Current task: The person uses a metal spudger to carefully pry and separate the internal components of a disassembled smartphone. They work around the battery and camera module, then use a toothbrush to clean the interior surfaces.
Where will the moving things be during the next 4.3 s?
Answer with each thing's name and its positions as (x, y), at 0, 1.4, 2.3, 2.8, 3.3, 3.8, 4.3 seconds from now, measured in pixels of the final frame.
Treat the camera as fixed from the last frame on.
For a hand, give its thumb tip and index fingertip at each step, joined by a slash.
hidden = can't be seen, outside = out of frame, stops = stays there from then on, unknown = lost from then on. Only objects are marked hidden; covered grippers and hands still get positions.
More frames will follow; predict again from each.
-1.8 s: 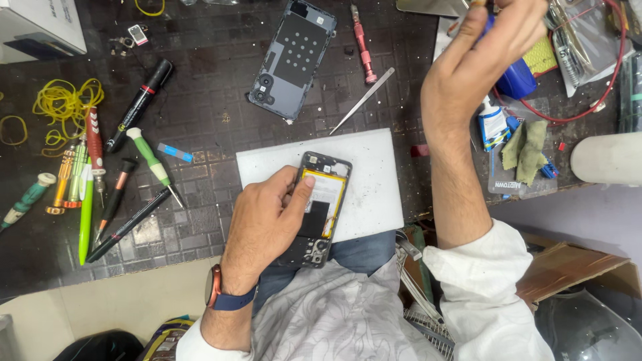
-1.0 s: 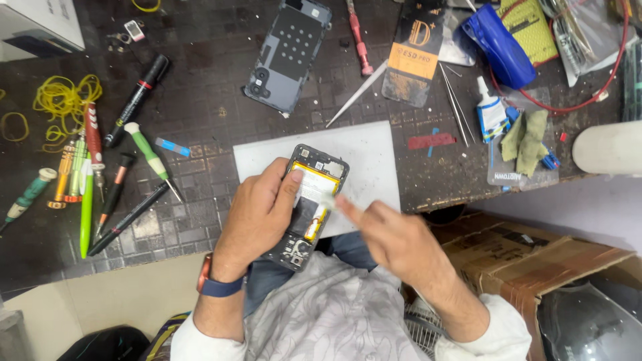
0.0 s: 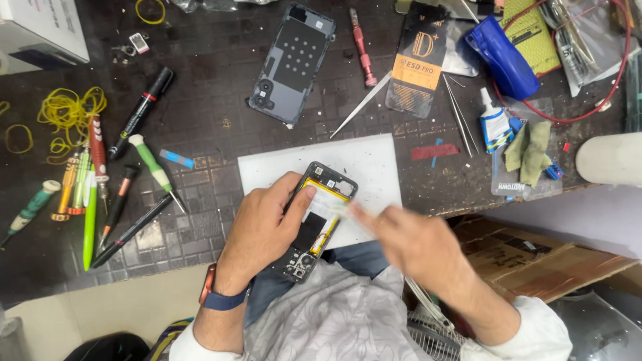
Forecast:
orange and white toothbrush: (351, 210) (383, 236) (370, 264) (364, 270) (357, 263) (356, 258) (338, 246)
right hand: (394, 221)/(366, 189) (379, 252)/(357, 224) (366, 282)/(346, 246) (362, 282)/(345, 249) (360, 276)/(348, 247) (354, 270)/(345, 247) (350, 268)/(340, 242)

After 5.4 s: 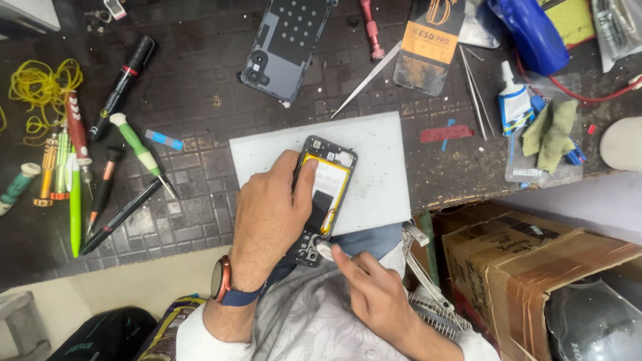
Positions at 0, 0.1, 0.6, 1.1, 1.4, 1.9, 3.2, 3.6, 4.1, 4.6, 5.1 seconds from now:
opened smartphone with exposed battery: (322, 200) (321, 200) (321, 199) (305, 190) (282, 194) (267, 213) (258, 212) (262, 213) (329, 267) (335, 279) (318, 278)
orange and white toothbrush: (336, 257) (354, 274) (364, 260) (347, 296) (326, 284) (362, 293) (351, 279) (365, 274) (414, 235) (448, 207) (421, 158)
left hand: (310, 162)/(302, 167) (309, 162)/(301, 169) (306, 161)/(299, 169) (286, 151)/(291, 163) (251, 152)/(278, 149) (175, 189)/(269, 137) (140, 230)/(229, 139) (155, 213)/(246, 133) (300, 194)/(374, 196) (318, 213)/(385, 211) (287, 206)/(358, 204)
right hand: (355, 276)/(342, 247) (368, 284)/(362, 259) (360, 272)/(345, 247) (346, 307)/(316, 288) (354, 301)/(330, 276) (381, 301)/(366, 285) (346, 281)/(334, 270) (357, 274)/(351, 268) (416, 244)/(417, 232) (414, 213)/(401, 197) (441, 196)/(423, 156)

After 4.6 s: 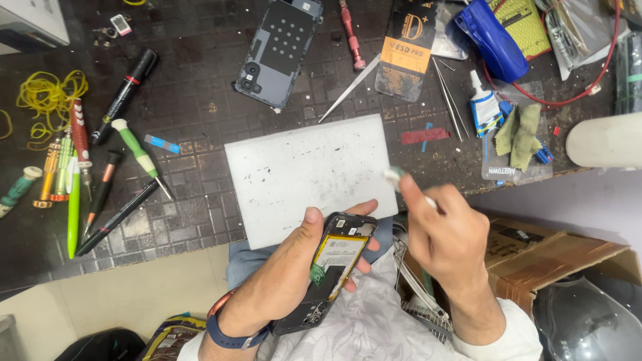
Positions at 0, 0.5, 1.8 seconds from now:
opened smartphone with exposed battery: (329, 271) (313, 272) (302, 199)
orange and white toothbrush: (428, 202) (403, 162) (444, 145)
left hand: (312, 207)/(373, 209) (283, 203)/(348, 204) (282, 217)/(297, 197)
right hand: (399, 210)/(386, 193) (423, 196)/(404, 159) (346, 245)/(352, 230)

